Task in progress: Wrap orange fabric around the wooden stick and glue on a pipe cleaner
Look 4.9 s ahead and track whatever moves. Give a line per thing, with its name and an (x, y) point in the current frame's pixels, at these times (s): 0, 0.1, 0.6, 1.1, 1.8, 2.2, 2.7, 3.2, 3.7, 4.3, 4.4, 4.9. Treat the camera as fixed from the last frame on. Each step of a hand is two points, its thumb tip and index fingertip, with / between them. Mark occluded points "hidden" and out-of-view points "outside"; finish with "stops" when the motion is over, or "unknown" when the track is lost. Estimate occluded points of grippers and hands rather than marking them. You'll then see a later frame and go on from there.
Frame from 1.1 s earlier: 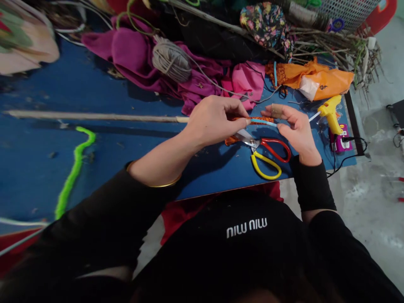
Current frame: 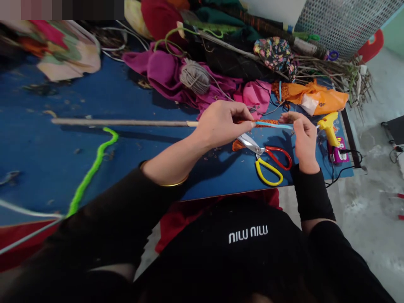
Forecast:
wooden stick wrapped with orange fabric: (167, 124) (165, 124) (170, 121) (171, 122) (170, 122) (170, 123) (174, 124) (174, 124) (175, 124) (176, 124) (175, 124) (172, 125)
light blue pipe cleaner: (279, 126) (278, 128) (269, 129) (267, 131) (269, 133) (264, 132) stops
left hand: (251, 125)/(251, 126) (253, 126)/(252, 128) (254, 128)/(253, 130) (254, 130)/(254, 131) (263, 132)/(263, 131) (254, 133)/(262, 130) (257, 128)/(257, 123) (245, 123)/(250, 124) (248, 98)/(236, 120) (241, 84)/(230, 111) (250, 93)/(239, 93) (259, 129)/(252, 133)
right hand: (289, 120)/(281, 118) (275, 127)/(276, 120) (273, 129)/(272, 128) (272, 130)/(271, 128) (268, 131)/(267, 131) (267, 132)/(266, 131) (270, 129)/(268, 129) stops

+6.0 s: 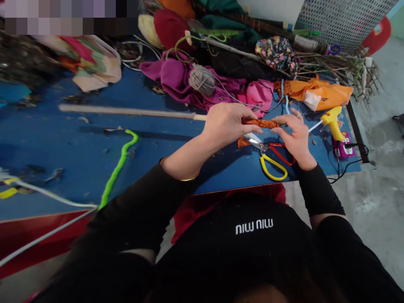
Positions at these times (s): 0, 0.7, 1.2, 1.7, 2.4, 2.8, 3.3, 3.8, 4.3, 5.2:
wooden stick wrapped with orange fabric: (174, 115) (185, 127) (178, 128) (174, 125) (178, 124) (179, 122) (180, 125) (180, 129) (174, 129) (174, 128)
light blue pipe cleaner: (287, 104) (292, 94) (295, 95) (280, 94) (287, 96) (290, 93) (292, 92) (294, 90) stops
yellow hot glue gun: (332, 120) (332, 120) (332, 120) (332, 120) (332, 118) (345, 118) (293, 144) (285, 145) (285, 146) (291, 146)
left hand: (258, 127)/(256, 123) (258, 122)/(253, 121) (256, 128)/(258, 129) (252, 119)/(254, 117) (252, 123)/(256, 116) (254, 121)/(261, 114) unknown
right hand: (268, 127)/(270, 124) (272, 126)/(270, 125) (269, 124)/(271, 123) (301, 114)/(308, 112) (330, 133)/(336, 120) (341, 128)/(348, 120) (285, 151)/(289, 144) (276, 151)/(283, 149) (276, 151)/(284, 150) (282, 150)/(291, 152)

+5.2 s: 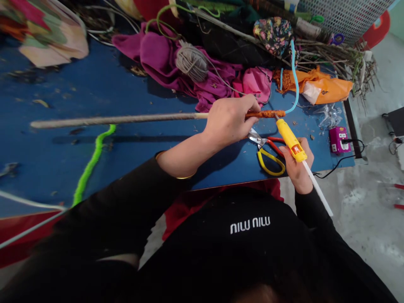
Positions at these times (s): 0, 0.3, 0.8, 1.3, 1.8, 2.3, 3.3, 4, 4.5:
wooden stick wrapped with orange fabric: (161, 117) (161, 117) (161, 117) (160, 117) (161, 117) (161, 116) (164, 118) (153, 109) (159, 107)
light blue pipe cleaner: (297, 82) (296, 83) (296, 83) (297, 84) (296, 83) (296, 82) (290, 73) (298, 81) (305, 102)
yellow hot glue gun: (291, 141) (293, 141) (294, 141) (296, 141) (300, 140) (300, 140) (309, 137) (333, 113) (336, 114)
left hand: (252, 119)/(256, 113) (252, 118)/(256, 112) (252, 119)/(256, 113) (251, 118)/(255, 114) (250, 118)/(255, 114) (250, 117)/(255, 114) (250, 110)/(251, 106) (251, 114)/(254, 107) (254, 122)/(259, 118)
right hand: (281, 144)/(289, 147) (283, 144)/(291, 148) (285, 144)/(292, 148) (286, 144)/(293, 148) (289, 144)/(296, 148) (290, 143)/(295, 148) (299, 138)/(307, 142) (332, 116)/(339, 113) (302, 78)/(297, 83)

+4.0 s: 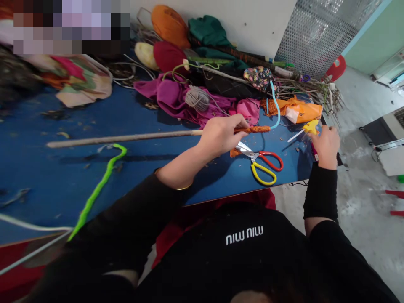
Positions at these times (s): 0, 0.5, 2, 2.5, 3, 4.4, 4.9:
wooden stick wrapped with orange fabric: (161, 135) (165, 133) (152, 130) (153, 136) (160, 136) (173, 136) (177, 135)
light blue pipe cleaner: (278, 107) (286, 121) (294, 106) (270, 114) (261, 126) (266, 126) (267, 125)
left hand: (243, 134)/(245, 128) (246, 140)/(250, 136) (243, 133)/(248, 127) (243, 135)/(247, 132) (243, 134)/(248, 121) (245, 128)/(256, 126) (247, 128)/(256, 127)
right hand: (311, 130)/(317, 128) (281, 104)/(279, 108) (313, 94)/(314, 86) (274, 113)/(271, 113) (267, 125)/(265, 128) (267, 126)/(268, 126) (272, 122)/(275, 116)

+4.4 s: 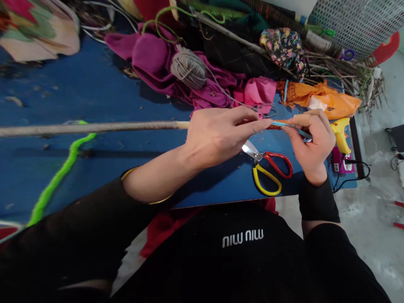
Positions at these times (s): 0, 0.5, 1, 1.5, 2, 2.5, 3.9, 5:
wooden stick wrapped with orange fabric: (145, 125) (152, 125) (156, 123) (157, 123) (158, 121) (148, 135) (153, 135) (152, 128)
light blue pipe cleaner: (283, 125) (285, 123) (292, 125) (296, 130) (295, 129) (283, 133) (269, 132) (282, 129)
left hand: (255, 124)/(269, 121) (257, 124)/(269, 123) (256, 125)/(268, 124) (256, 133)/(267, 130) (253, 130)/(266, 120) (253, 133)/(260, 116) (253, 133)/(255, 110) (251, 129)/(249, 102)
right hand: (284, 124)/(286, 124) (293, 121)/(299, 113) (294, 119)/(293, 105) (279, 128)/(281, 118) (279, 129)/(280, 117) (268, 134)/(271, 121) (271, 130)/(267, 118) (288, 113)/(274, 108)

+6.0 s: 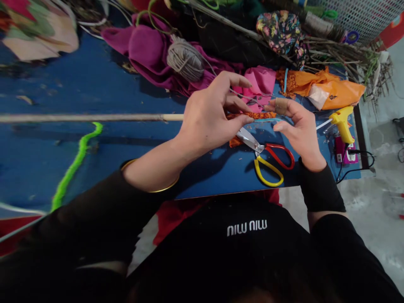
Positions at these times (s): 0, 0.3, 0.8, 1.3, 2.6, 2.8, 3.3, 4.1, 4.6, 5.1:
wooden stick wrapped with orange fabric: (140, 117) (138, 118) (131, 117) (118, 102) outside outside outside outside outside outside
light blue pipe cleaner: (275, 120) (273, 121) (269, 123) hidden (260, 127) (259, 132) (262, 131) (259, 132) (267, 138) (268, 134)
left hand: (251, 120)/(250, 91) (248, 123)/(254, 95) (249, 120)/(251, 95) (249, 121)/(256, 93) (262, 83)/(242, 101) (270, 86)/(252, 107) (270, 96)/(253, 106) (255, 60)/(246, 107) (248, 66)/(242, 89) (256, 65)/(252, 103)
right hand: (262, 122)/(266, 105) (256, 126)/(262, 110) (269, 112)/(263, 103) (260, 124)/(257, 120) (272, 89)/(263, 112) (249, 107)/(249, 120) (256, 105)/(257, 119) (256, 105)/(257, 123) (263, 101)/(258, 120) (269, 95)/(261, 116)

